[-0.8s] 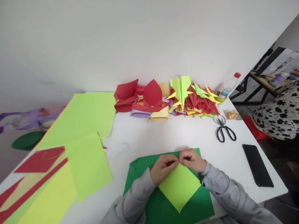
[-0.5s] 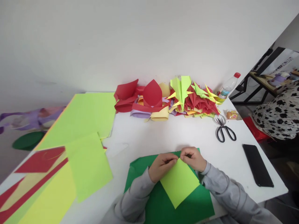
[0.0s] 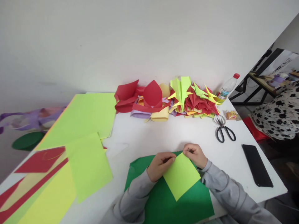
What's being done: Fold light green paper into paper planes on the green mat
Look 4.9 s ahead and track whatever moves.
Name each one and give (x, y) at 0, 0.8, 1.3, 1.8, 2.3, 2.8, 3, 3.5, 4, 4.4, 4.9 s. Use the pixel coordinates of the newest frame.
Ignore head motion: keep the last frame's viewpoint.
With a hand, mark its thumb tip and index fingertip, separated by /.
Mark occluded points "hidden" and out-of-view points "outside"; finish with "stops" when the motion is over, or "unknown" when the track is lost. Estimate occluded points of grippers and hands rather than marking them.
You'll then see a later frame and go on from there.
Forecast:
light green square paper: (180, 176) (185, 166) (186, 167) (177, 175) (175, 187) (169, 170) (168, 166) (169, 163) (172, 158) (178, 178) (180, 183)
left hand: (177, 158)/(176, 164) (173, 154)/(172, 159) (171, 150)/(171, 154) (177, 158)/(175, 163) (179, 159)/(173, 167) (166, 147)/(163, 156) (163, 145)/(161, 152) (161, 144)/(161, 149) (165, 145)/(165, 152) (177, 157)/(173, 165) (179, 159)/(177, 165)
right hand: (181, 152)/(184, 157) (189, 143)/(191, 147) (189, 143)/(191, 148) (179, 155)/(180, 158) (174, 163)/(181, 167) (180, 156)/(183, 160) (182, 151)/(185, 155) (188, 144)/(185, 151) (185, 145)/(185, 151) (179, 154)/(179, 157) (177, 157)/(180, 163)

